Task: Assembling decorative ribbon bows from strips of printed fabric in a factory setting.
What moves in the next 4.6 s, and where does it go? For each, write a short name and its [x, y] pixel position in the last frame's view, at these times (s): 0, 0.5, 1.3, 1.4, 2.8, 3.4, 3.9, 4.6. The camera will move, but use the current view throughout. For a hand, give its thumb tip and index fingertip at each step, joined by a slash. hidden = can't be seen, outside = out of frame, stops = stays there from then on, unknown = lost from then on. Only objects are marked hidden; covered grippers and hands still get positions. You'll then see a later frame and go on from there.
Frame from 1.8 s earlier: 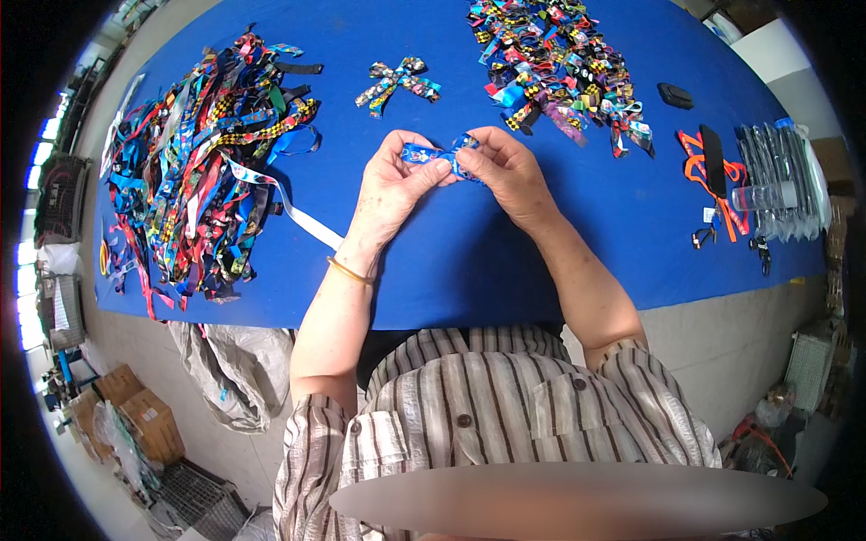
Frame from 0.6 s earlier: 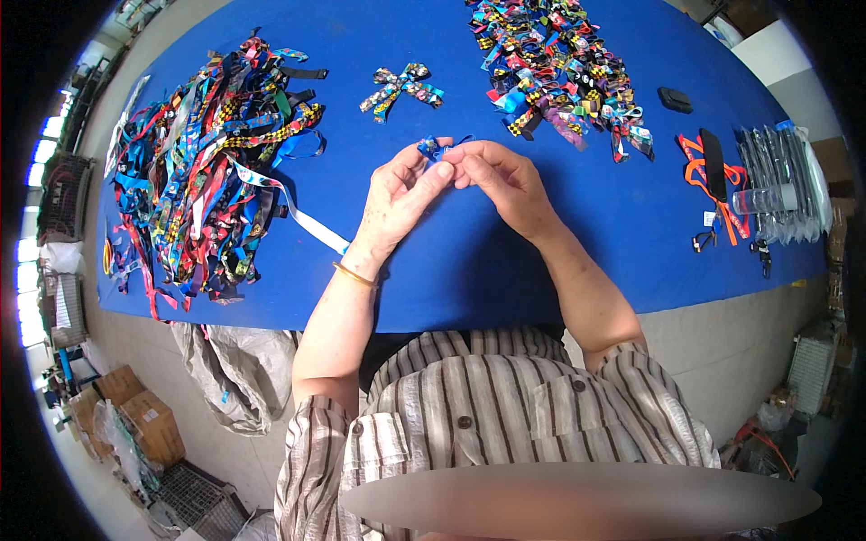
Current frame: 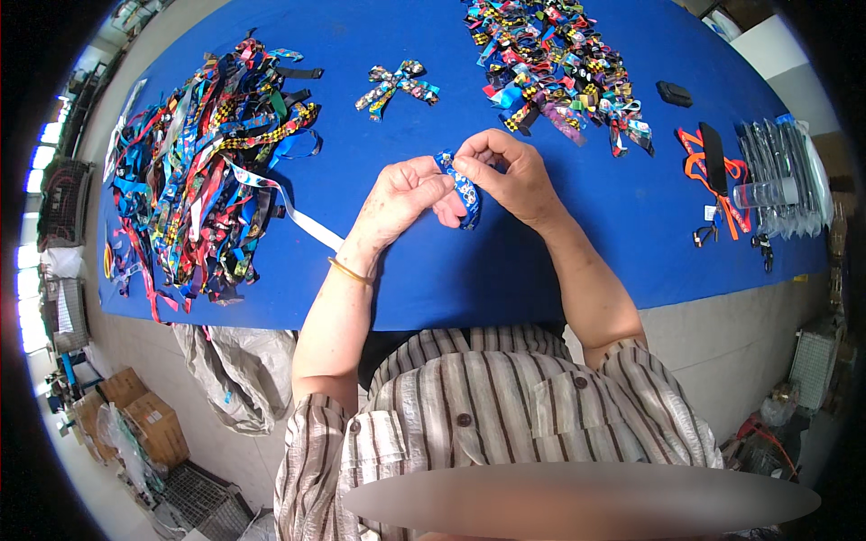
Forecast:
blue printed ribbon bow: [460, 185] [466, 192] [448, 161] [447, 162] [445, 164] [446, 156] [439, 168] [416, 139]
left hand: [451, 177]/[457, 187] [461, 183]/[461, 195] [435, 157]/[442, 166] [435, 157]/[443, 165] [423, 147]/[431, 161] [412, 139]/[433, 162] [423, 147]/[423, 169] [397, 140]/[388, 144]
right hand: [460, 164]/[463, 161] [462, 166]/[465, 168] [471, 160]/[459, 137] [470, 160]/[459, 139] [465, 154]/[449, 145] [470, 147]/[456, 148] [453, 168]/[456, 163] [423, 135]/[427, 127]

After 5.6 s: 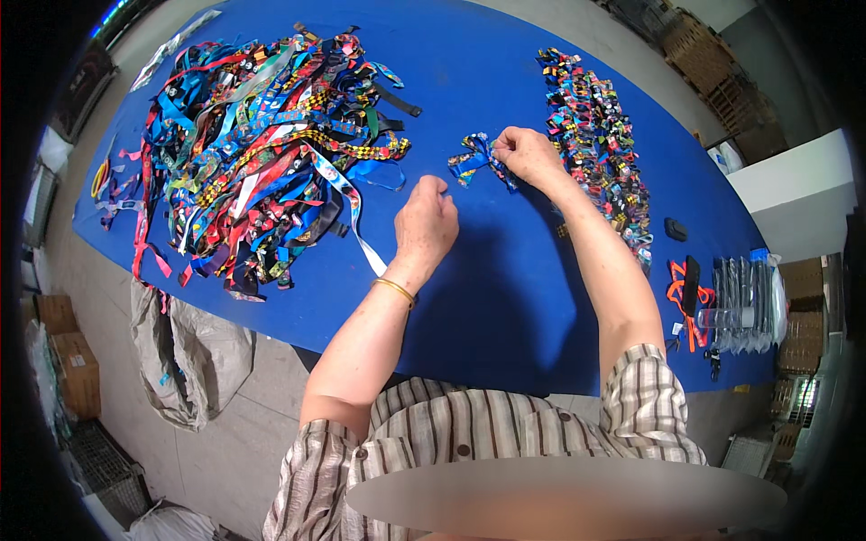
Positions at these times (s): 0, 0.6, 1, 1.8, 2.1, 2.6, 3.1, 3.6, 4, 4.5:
white printed ribbon strip: [355, 210] [355, 210] [355, 210] [355, 210] [355, 210] [355, 210] [355, 210] [355, 210] [353, 240] [463, 246]
left hand: [448, 197]/[440, 189] [448, 198]/[441, 189] [443, 201]/[437, 195] [434, 203]/[429, 199] [435, 203]/[428, 200] [443, 200]/[438, 197] [439, 204]/[435, 197] [406, 197]/[405, 189] [338, 208]/[338, 197] [481, 275]/[484, 264]
right hand: [496, 154]/[502, 151] [492, 147]/[494, 138] [472, 208]/[469, 193] [540, 486]/[603, 508] [592, 496]/[628, 498] [582, 445]/[579, 444] [639, 450]/[639, 447] [654, 438]/[646, 435] [649, 455]/[652, 452] [621, 429]/[623, 432]

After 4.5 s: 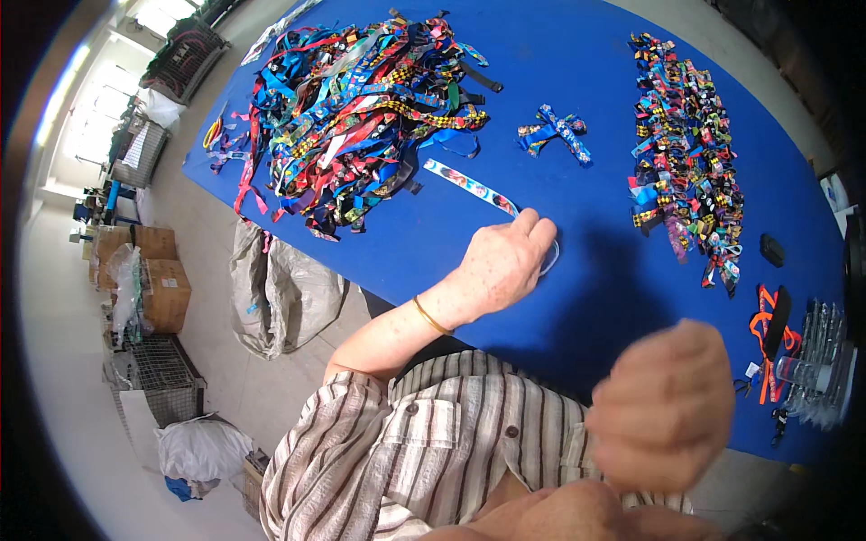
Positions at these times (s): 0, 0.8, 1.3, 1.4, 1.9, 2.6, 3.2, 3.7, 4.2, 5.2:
white printed ribbon strip: [516, 212] [557, 256] [580, 268] [579, 265] [585, 260] [589, 264] [585, 268] [578, 260] [564, 229] [573, 242]
left hand: [539, 249]/[541, 238] [535, 261]/[545, 241] [556, 238]/[558, 235] [565, 244]/[565, 242] [571, 231]/[575, 227] [584, 244]/[583, 244] [585, 250]/[581, 252] [578, 235]/[577, 235] [550, 200]/[555, 208] [568, 230]/[575, 225]
right hand: [602, 443]/[600, 446] [593, 262]/[585, 249] [600, 252]/[593, 237] [591, 257]/[582, 244] [587, 259]/[584, 252] [600, 231]/[598, 232] [592, 237]/[593, 233] [587, 241]/[586, 229] [564, 261]/[571, 236] [592, 236]/[585, 229]

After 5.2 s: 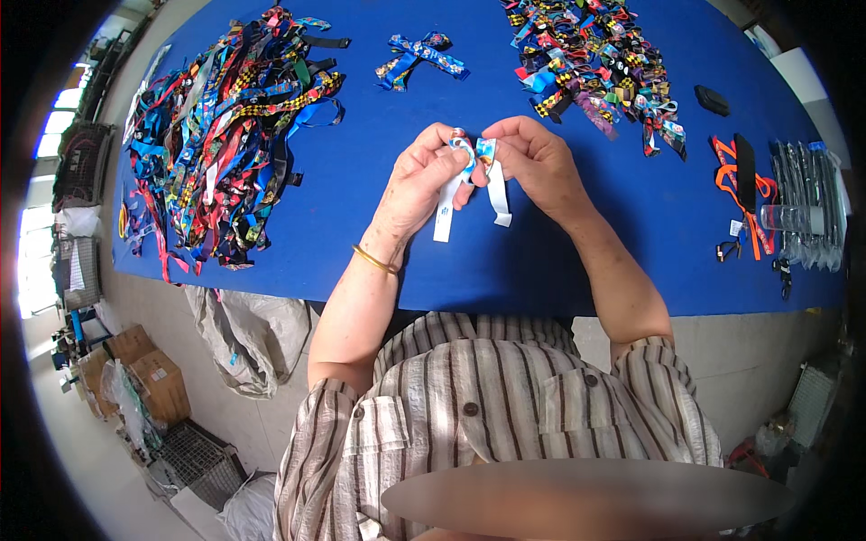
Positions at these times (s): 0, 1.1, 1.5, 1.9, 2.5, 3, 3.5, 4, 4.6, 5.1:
left hand: [461, 149]/[468, 140] [465, 150]/[477, 142] [449, 139]/[454, 131] [442, 140]/[447, 129] [452, 143]/[457, 136] [449, 140]/[450, 133] [444, 140]/[444, 133] [438, 136]/[443, 131] stops
right hand: [496, 145]/[486, 140] [491, 151]/[477, 140] [504, 133]/[503, 109] [505, 131]/[507, 116] [498, 139]/[495, 122] [496, 141]/[496, 117] [496, 140]/[501, 112] [498, 142]/[493, 133] stops

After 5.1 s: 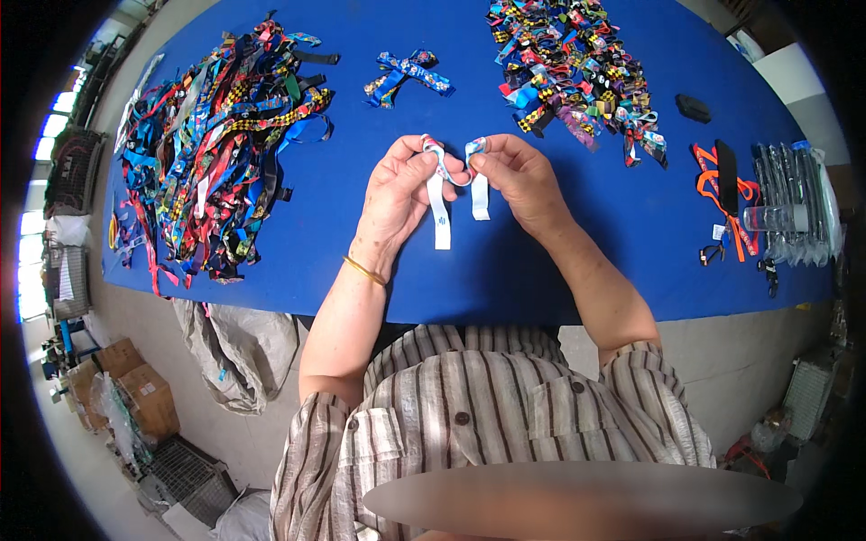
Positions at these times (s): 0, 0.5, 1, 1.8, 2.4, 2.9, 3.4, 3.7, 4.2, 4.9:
white printed ribbon strip: [455, 177] [451, 179] [445, 177] [449, 179] [451, 174] [446, 187] [463, 193] [465, 198] [462, 190] [460, 181]
left hand: [427, 151]/[434, 144] [431, 154]/[422, 150] [423, 158]/[434, 162] [452, 177]/[454, 165] [440, 159]/[440, 154] [451, 167]/[450, 164] [463, 182]/[461, 176] [468, 188]/[467, 181] [463, 182]/[460, 175] [461, 181]/[456, 175]
right hand: [478, 160]/[474, 151] [475, 159]/[476, 144] [467, 163]/[476, 151] [462, 172]/[470, 150] [467, 164]/[461, 172] [461, 179]/[459, 182] [471, 174]/[469, 177] [473, 179]/[470, 181] [471, 175]/[465, 167] [469, 184]/[464, 165]

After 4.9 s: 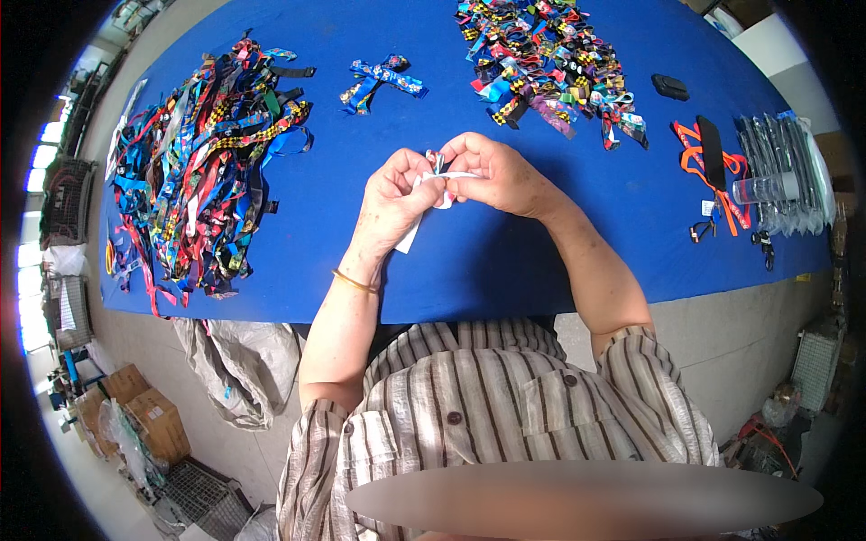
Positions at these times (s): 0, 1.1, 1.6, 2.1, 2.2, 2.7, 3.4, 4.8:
left hand: [439, 178]/[433, 174] [432, 173]/[421, 172] [436, 175]/[426, 176] [435, 173]/[425, 173] [437, 176]/[427, 174] [443, 182]/[431, 180] [432, 175]/[420, 174] [440, 188]/[417, 186]
right hand: [447, 181]/[442, 163] [445, 167]/[440, 164] [451, 159]/[448, 160] [450, 183]/[442, 168] [450, 182]/[443, 168] [445, 169]/[443, 165] [446, 186]/[449, 180] [447, 184]/[447, 169]

